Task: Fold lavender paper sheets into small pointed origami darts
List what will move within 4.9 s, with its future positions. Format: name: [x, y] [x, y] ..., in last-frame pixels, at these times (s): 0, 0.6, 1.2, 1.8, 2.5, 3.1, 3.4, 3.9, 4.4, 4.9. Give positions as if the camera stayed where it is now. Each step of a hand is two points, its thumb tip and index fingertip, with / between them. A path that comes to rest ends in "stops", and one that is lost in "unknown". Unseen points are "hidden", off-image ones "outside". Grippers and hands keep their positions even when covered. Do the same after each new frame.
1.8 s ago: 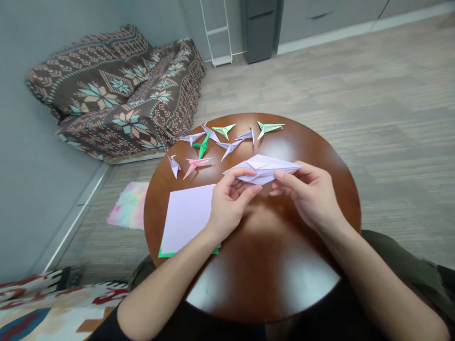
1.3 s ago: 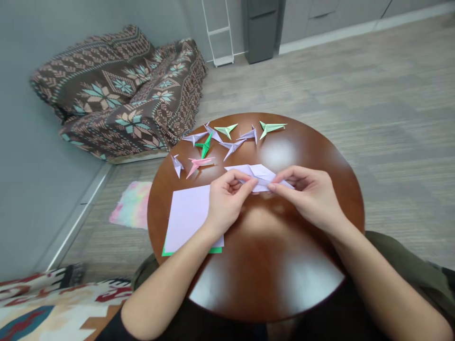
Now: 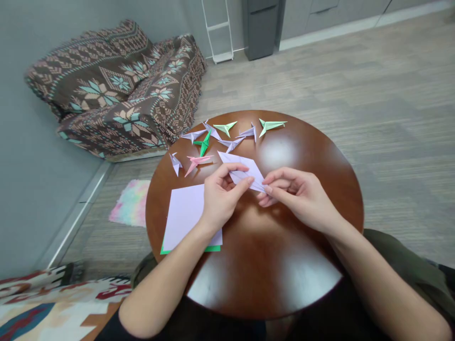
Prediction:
left hand: [256, 180]/[247, 171] [254, 176]/[242, 176] [256, 177]/[242, 183] [254, 175]/[239, 175] [263, 188]/[249, 171] [266, 188]/[249, 174] [266, 189]/[249, 175] [266, 190]/[250, 175] [264, 188]/[248, 174] [263, 187]/[248, 175]
right hand: [263, 188]/[264, 187] [263, 188]/[270, 188] [265, 186]/[279, 188] [268, 185]/[270, 186] [263, 191]/[265, 191] [262, 197]/[266, 195] [261, 200]/[262, 197] [260, 201]/[264, 198] [260, 199]/[267, 193] [257, 197]/[263, 205]

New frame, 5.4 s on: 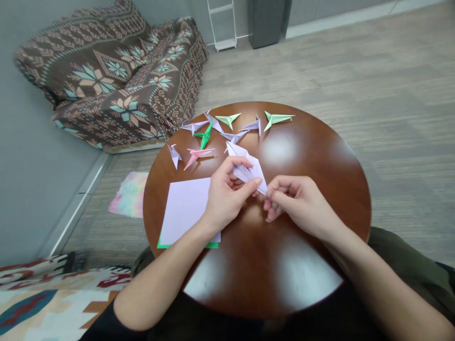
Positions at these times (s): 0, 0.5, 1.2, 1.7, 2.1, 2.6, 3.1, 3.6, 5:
partly folded lavender paper: [248, 168] [249, 169] [251, 171] [254, 174] [257, 174] [257, 175] [256, 172] [256, 175] [251, 177]
left hand: [264, 180]/[248, 168] [266, 182]/[252, 170] [260, 176]/[246, 163] [254, 170]/[245, 168] [261, 175]/[248, 177] [261, 179]/[248, 180] [263, 181]/[252, 179] [265, 186]/[256, 185] [270, 183]/[261, 190]
right hand: [264, 200]/[268, 204] [261, 191]/[266, 198] [263, 199]/[266, 205] [261, 201]/[266, 208] [259, 190]/[265, 203] [260, 192]/[268, 205] [261, 190]/[267, 188] [261, 190]/[266, 194] [267, 197]/[264, 202]

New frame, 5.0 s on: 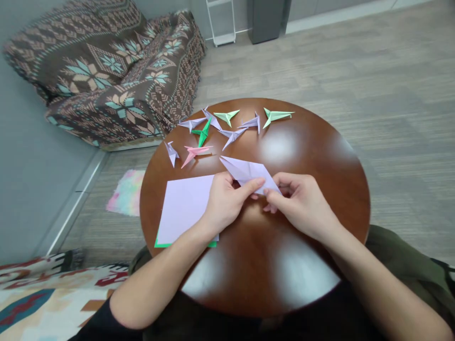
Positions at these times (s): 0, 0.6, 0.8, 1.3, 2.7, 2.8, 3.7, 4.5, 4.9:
partly folded lavender paper: [250, 175] [236, 165] [242, 169] [247, 166] [259, 183] [258, 186] [257, 186] [260, 192] [243, 173]
left hand: [269, 181]/[260, 189] [248, 166]/[240, 166] [257, 174]/[249, 177] [269, 184]/[259, 192] [268, 198]/[266, 197] [264, 199]/[264, 198] [269, 189]/[265, 186] [267, 184]/[261, 187] [244, 162]/[234, 168]
right hand: [266, 195]/[263, 200] [271, 187]/[270, 190] [263, 186]/[266, 198] [263, 195]/[268, 201] [263, 202]/[255, 201] [264, 204]/[252, 203] [262, 201]/[268, 206] [266, 190]/[267, 195] [272, 182]/[271, 187]

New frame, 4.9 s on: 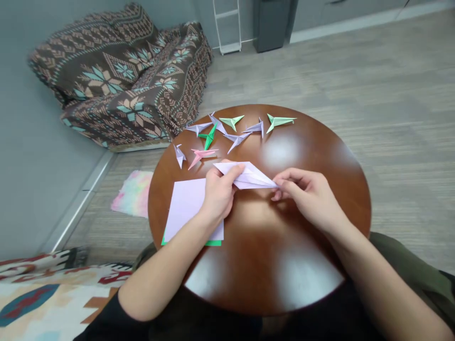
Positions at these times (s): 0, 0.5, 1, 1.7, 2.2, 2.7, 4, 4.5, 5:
partly folded lavender paper: [247, 175] [249, 175] [245, 171] [257, 165] [257, 167] [261, 173] [256, 176] [260, 167] [260, 164]
left hand: [248, 166]/[239, 170] [264, 177]/[260, 181] [255, 169]/[250, 173] [274, 185]/[266, 192] [263, 177]/[255, 183] [270, 181]/[265, 185] [249, 166]/[241, 188] [273, 182]/[261, 190] [278, 184]/[265, 191]
right hand: [274, 185]/[273, 189] [271, 188]/[272, 193] [277, 186]/[275, 189] [263, 196]/[269, 200] [261, 196]/[270, 204] [265, 194]/[268, 196] [259, 199]/[271, 206] [261, 202]/[268, 209] [265, 200]/[269, 204]

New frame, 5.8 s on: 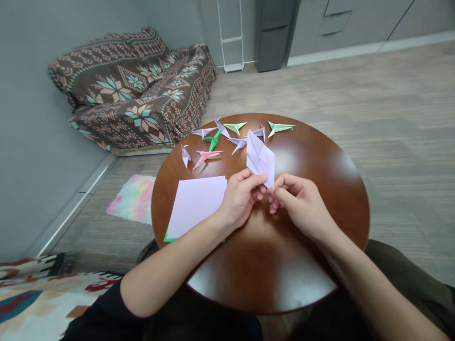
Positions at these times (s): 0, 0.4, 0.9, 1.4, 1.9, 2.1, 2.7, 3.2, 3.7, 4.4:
partly folded lavender paper: [261, 160] [259, 162] [271, 171] [273, 175] [272, 180] [271, 184] [273, 192] [272, 185] [278, 172] [265, 169]
left hand: [270, 177]/[262, 183] [265, 172]/[260, 177] [276, 176]/[262, 185] [273, 175]/[258, 187] [278, 180]/[272, 181] [275, 177]/[270, 180] [284, 188]/[280, 186] [276, 178]/[270, 182] [246, 151]/[273, 173] [263, 166]/[262, 150]
right hand: [268, 191]/[273, 199] [266, 193]/[273, 200] [267, 192]/[264, 188] [270, 189]/[270, 192] [276, 181]/[277, 185] [273, 187]/[275, 190] [277, 185]/[278, 187] [274, 182]/[277, 184] [291, 178]/[287, 182] [283, 177]/[275, 175]

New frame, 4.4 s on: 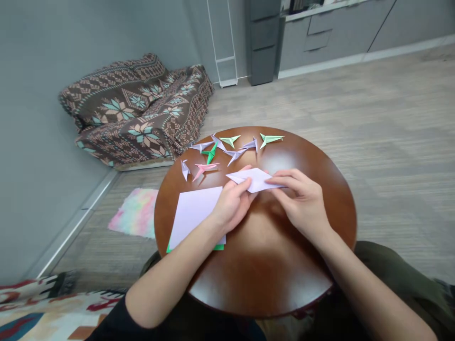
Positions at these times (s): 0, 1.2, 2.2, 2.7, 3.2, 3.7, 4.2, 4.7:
partly folded lavender paper: [256, 180] [261, 176] [254, 173] [253, 175] [268, 201] [274, 200] [270, 203] [266, 205]
left hand: [253, 177]/[253, 162] [262, 184]/[258, 187] [256, 180]/[256, 177] [262, 182]/[255, 181] [262, 185]/[267, 178] [273, 192]/[263, 190] [269, 187]/[264, 192] [257, 180]/[257, 184]
right hand: [271, 186]/[264, 184] [267, 186]/[273, 191] [267, 184]/[275, 187] [267, 185]/[275, 190] [286, 195]/[289, 182] [269, 187]/[269, 194] [263, 193]/[266, 197] [261, 195]/[265, 200]

